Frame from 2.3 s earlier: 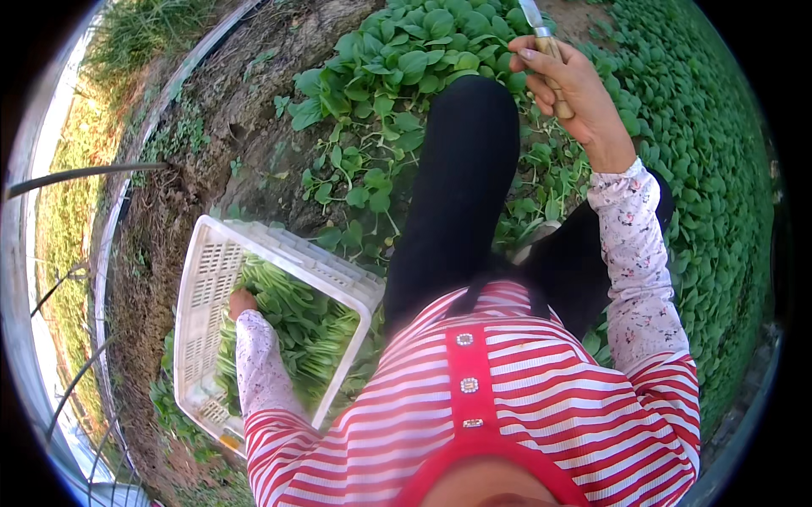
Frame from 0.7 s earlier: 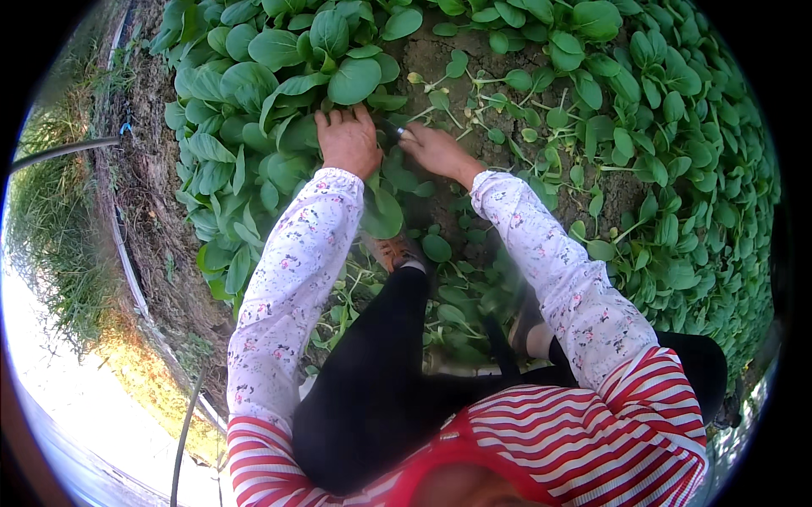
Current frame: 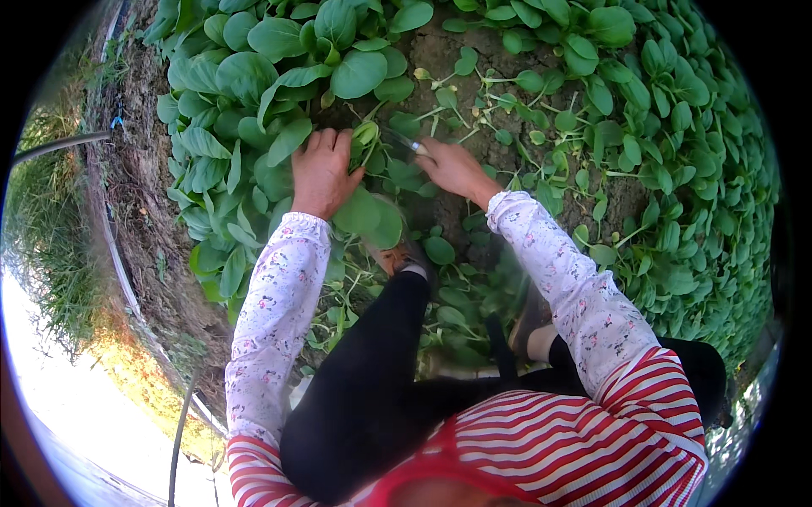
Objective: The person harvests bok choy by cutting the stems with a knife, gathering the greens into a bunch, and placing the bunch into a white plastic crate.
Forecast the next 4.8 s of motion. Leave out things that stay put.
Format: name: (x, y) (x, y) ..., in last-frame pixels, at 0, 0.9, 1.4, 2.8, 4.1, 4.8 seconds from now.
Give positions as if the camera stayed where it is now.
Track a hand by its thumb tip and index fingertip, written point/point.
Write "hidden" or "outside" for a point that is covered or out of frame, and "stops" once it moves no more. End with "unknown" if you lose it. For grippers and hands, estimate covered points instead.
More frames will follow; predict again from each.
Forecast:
curved knife with wooden handle: (415, 147) (374, 170) (364, 172) (363, 184) (326, 133) (336, 172)
large bunch of bok choy: (355, 167) (316, 196) (311, 195) (307, 202) (262, 151) (257, 159)
left hand: (356, 170)/(346, 135) (319, 220)/(325, 192) (315, 214)/(321, 194) (306, 215)/(305, 184) (272, 169)/(269, 167) (278, 182)/(276, 178)
right hand: (419, 160)/(425, 151) (382, 182)/(392, 174) (371, 184)/(380, 176) (369, 193)/(380, 189) (326, 144)/(339, 144) (338, 183)/(349, 183)

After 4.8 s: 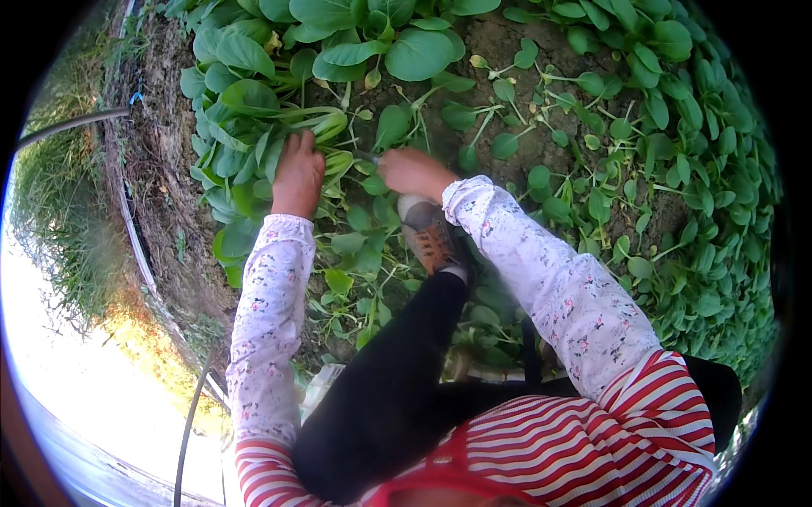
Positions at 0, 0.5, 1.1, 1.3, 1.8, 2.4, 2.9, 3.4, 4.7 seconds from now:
curved knife with wooden handle: (377, 160) (447, 111) (447, 132) (409, 132) (327, 118) (333, 122) (352, 133) (377, 157) (490, 140)
large bunch of bok choy: (292, 142) (350, 187) (396, 225) (331, 193) (282, 178) (285, 176) (286, 177) (279, 186) (385, 271)
left hand: (313, 167)/(312, 163) (349, 223)/(352, 186) (391, 239)/(385, 189) (316, 190)/(322, 174) (267, 172)/(276, 164) (274, 182)/(278, 166) (275, 192)/(279, 173) (268, 211)/(272, 182) (368, 293)/(377, 209)
right hand: (379, 172)/(390, 172) (430, 154)/(418, 127) (431, 176)/(421, 148) (409, 155)/(425, 148) (330, 128)/(341, 119) (354, 138)/(350, 127) (359, 145)/(362, 140) (387, 171)/(392, 169) (455, 250)/(432, 141)

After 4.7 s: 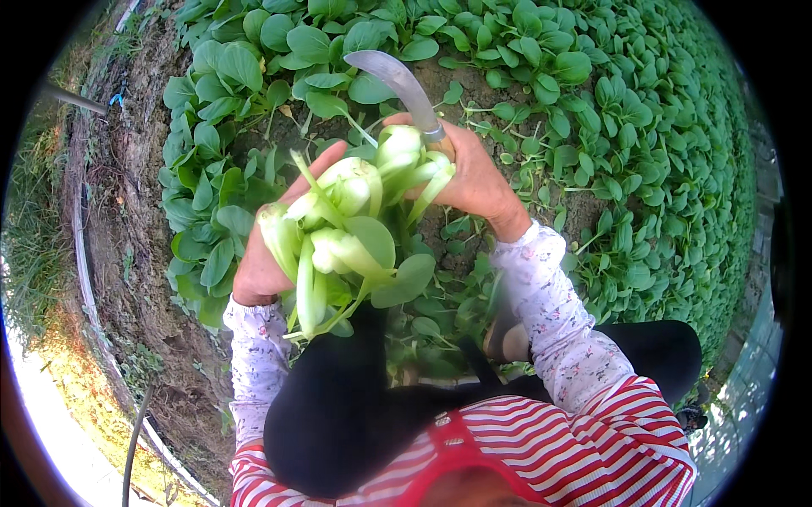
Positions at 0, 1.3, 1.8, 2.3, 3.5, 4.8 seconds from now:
curved knife with wooden handle: (428, 122) (302, 192) (307, 217) (300, 159) (332, 137) hidden
large bunch of bok choy: (349, 222) (262, 244) (260, 256) (275, 270) (267, 224) (245, 281)
left hand: (337, 231)/(344, 176) (243, 253)/(245, 229) (247, 267)/(247, 251) (280, 299)/(281, 239) (294, 240)/(266, 201) (238, 293)/(237, 270)
right hand: (404, 201)/(388, 127) (308, 204)/(315, 196) (309, 233)/(322, 239) (302, 202)/(294, 166) (320, 202)/(306, 152) (283, 241)/(287, 238)

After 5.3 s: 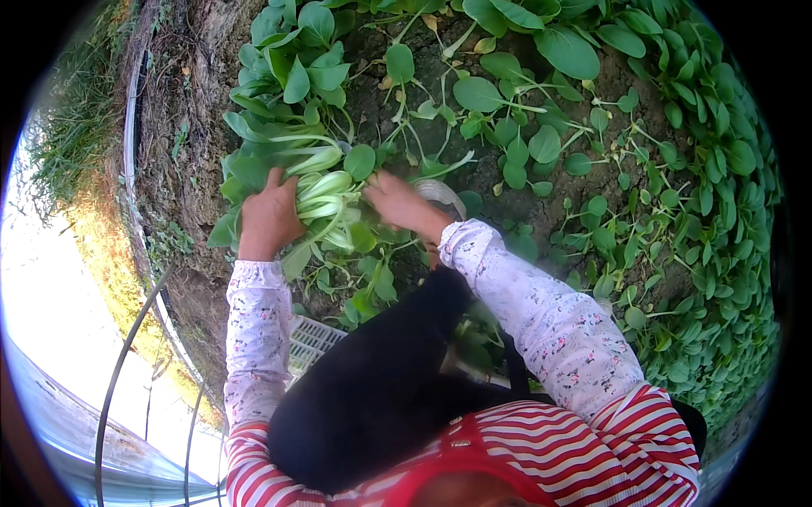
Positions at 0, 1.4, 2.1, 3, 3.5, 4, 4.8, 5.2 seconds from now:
curved knife with wooden handle: hidden hidden (346, 146) (407, 122) (166, 452) outside hidden hidden
large bunch of bok choy: (304, 196) (285, 175) (286, 184) (250, 236) (190, 356) (292, 500) (218, 439) outside
left hand: (295, 218)/(294, 184) (274, 190)/(278, 173) (282, 208)/(283, 190) (269, 265)/(249, 220) (158, 388)/(149, 343) (226, 465)/(208, 429) (223, 456)/(210, 430) (218, 485)/(198, 459)
right hand: (364, 197)/(370, 196) (349, 148)/(357, 143) (346, 160)/(353, 160) (391, 171)/(397, 155) (249, 466)/(170, 411) outside outside outside

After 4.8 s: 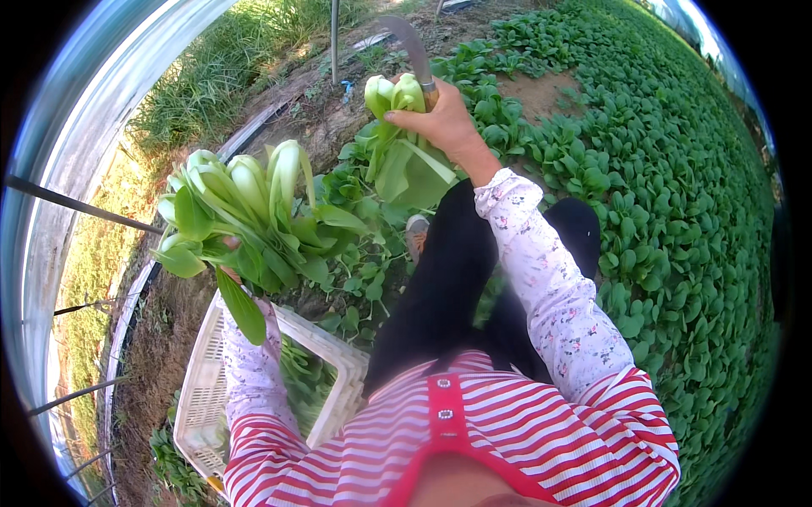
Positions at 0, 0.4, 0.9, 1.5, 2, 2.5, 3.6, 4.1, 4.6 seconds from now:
curved knife with wooden handle: (425, 80) (401, 78) (382, 89) (371, 105) (329, 161) (267, 241) (273, 279) (276, 286) (280, 285)
large bunch of bok choy: (254, 218) (317, 191) (341, 203) (326, 219) (285, 254) (254, 328) (266, 412) (264, 413) (271, 404)
left hand: (234, 236)/(247, 217) (269, 184)/(285, 166) (306, 210)/(322, 191) (302, 247)/(318, 227) (245, 284)/(258, 259) (213, 349)/(219, 321) (251, 427)/(253, 425) (242, 424)/(239, 426) (272, 410)/(249, 426)
right hand: (391, 116)/(398, 87) (377, 135)/(359, 107) (361, 139)/(357, 108) (352, 159)/(357, 143) (332, 207)/(321, 191) (276, 277)/(260, 252) (275, 302)/(277, 297) (278, 308)/(280, 303) (284, 305)/(286, 300)

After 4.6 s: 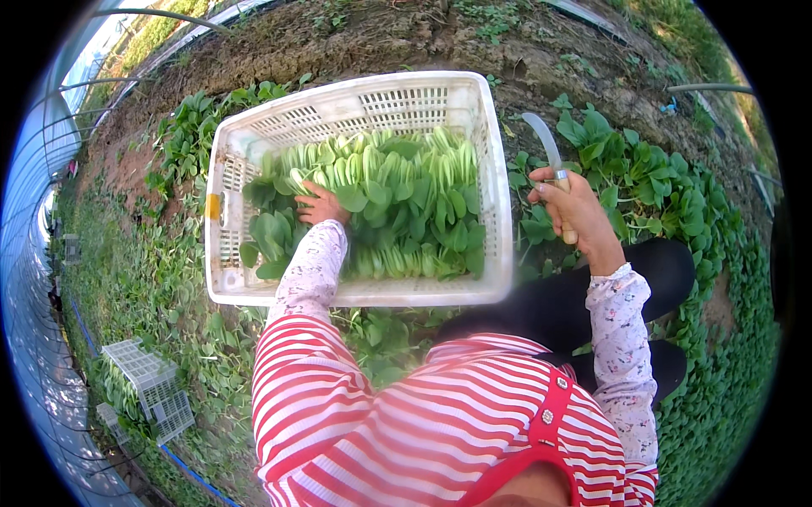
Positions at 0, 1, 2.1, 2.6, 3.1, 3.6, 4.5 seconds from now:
curved knife with wooden handle: (558, 171) (562, 181) (569, 189) (703, 206) (676, 265) (622, 220) (594, 194)
large bunch of bok choy: (349, 188) (354, 186) (371, 186) (371, 186) (371, 186) hidden hidden
small yellowish leaf: hidden hidden hidden (295, 105) (613, 122) hidden hidden
left hand: (339, 190)/(302, 179) (344, 194)/(316, 189) (314, 152)/(308, 157) (294, 115)/(300, 115) (597, 159)/(609, 148) (628, 183)/(624, 179) (579, 166)/(602, 162)
right hand: (541, 188)/(537, 180) (544, 194)/(538, 186) (550, 202)/(548, 196) (689, 198)/(676, 187) (666, 263)/(664, 267) (619, 225)/(618, 230) (592, 200)/(586, 207)

